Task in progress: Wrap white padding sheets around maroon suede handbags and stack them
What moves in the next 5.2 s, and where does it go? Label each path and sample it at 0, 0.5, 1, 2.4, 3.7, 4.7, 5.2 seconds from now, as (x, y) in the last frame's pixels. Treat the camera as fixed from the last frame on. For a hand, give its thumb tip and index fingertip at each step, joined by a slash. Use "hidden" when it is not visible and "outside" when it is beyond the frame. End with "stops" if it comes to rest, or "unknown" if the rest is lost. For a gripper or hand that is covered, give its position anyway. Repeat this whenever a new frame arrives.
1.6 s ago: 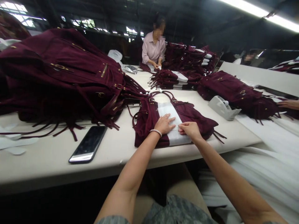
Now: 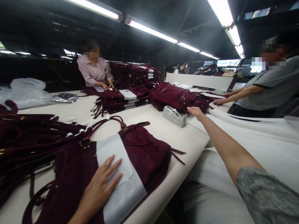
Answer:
maroon suede handbag with white padding band: (114, 173) (114, 173) (114, 173) (114, 173) (114, 173) (114, 173) (125, 172)
piece of clear tape: hidden (184, 112) (187, 119) (114, 189) hidden hidden hidden
left hand: (118, 174)/(120, 160) (117, 174)/(120, 160) (117, 174)/(119, 161) (115, 172)/(119, 156) (110, 176)/(113, 155) outside outside
right hand: (186, 108)/(186, 110) (181, 109)/(183, 110) (185, 119)/(188, 121) (113, 186)/(113, 187) (108, 212)/(106, 191) (105, 198)/(103, 182) outside

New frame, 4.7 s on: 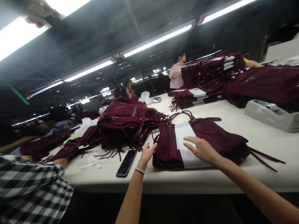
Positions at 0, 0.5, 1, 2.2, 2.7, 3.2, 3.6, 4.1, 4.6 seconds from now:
maroon suede handbag with white padding band: (196, 142) (195, 144) (193, 147) (209, 114) (206, 99) (195, 156) (197, 160) (196, 162) (196, 162)
left hand: (156, 145)/(151, 142) (157, 152)/(158, 158) (156, 159)/(155, 158) (167, 144)/(165, 143) (185, 136)/(189, 131) (157, 150)/(155, 148) (183, 151)/(178, 141) (199, 172)/(191, 156) (177, 175)/(172, 162)
right hand: (185, 145)/(183, 140) (167, 168)/(164, 149) (222, 139)/(226, 135) (227, 61)/(226, 60) (237, 34)/(222, 38) unknown

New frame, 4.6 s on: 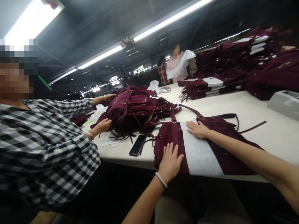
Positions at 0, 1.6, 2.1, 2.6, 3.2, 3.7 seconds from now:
maroon suede handbag with white padding band: (203, 148) (201, 148) (204, 151) (198, 155) stops
left hand: (184, 156)/(180, 146) (161, 130)/(161, 133) (167, 148)/(162, 145) (159, 147)/(159, 150) (158, 149)/(158, 152) (158, 153)/(156, 156)
right hand: (188, 130)/(186, 124) (217, 142)/(211, 139) unknown

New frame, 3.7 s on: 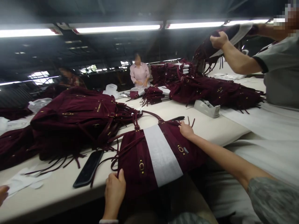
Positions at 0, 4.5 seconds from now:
maroon suede handbag with white padding band: (161, 154) (159, 106)
left hand: (120, 171)/(118, 176) (142, 90)/(140, 95)
right hand: (180, 127)/(179, 124) (172, 91)/(172, 95)

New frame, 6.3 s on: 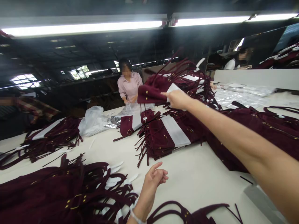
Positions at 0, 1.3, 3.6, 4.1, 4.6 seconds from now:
maroon suede handbag with white padding band: hidden hidden hidden (189, 143) (176, 127)
left hand: (163, 169)/(162, 163) (162, 153)/(165, 146) unknown

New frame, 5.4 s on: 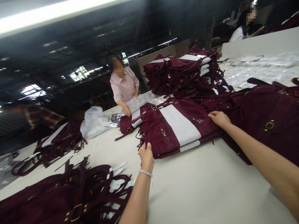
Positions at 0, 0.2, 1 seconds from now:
maroon suede handbag with white padding band: (178, 126) (179, 126) (178, 132)
right hand: (209, 114)/(209, 114) (210, 118)/(210, 116) (194, 110)/(198, 110)

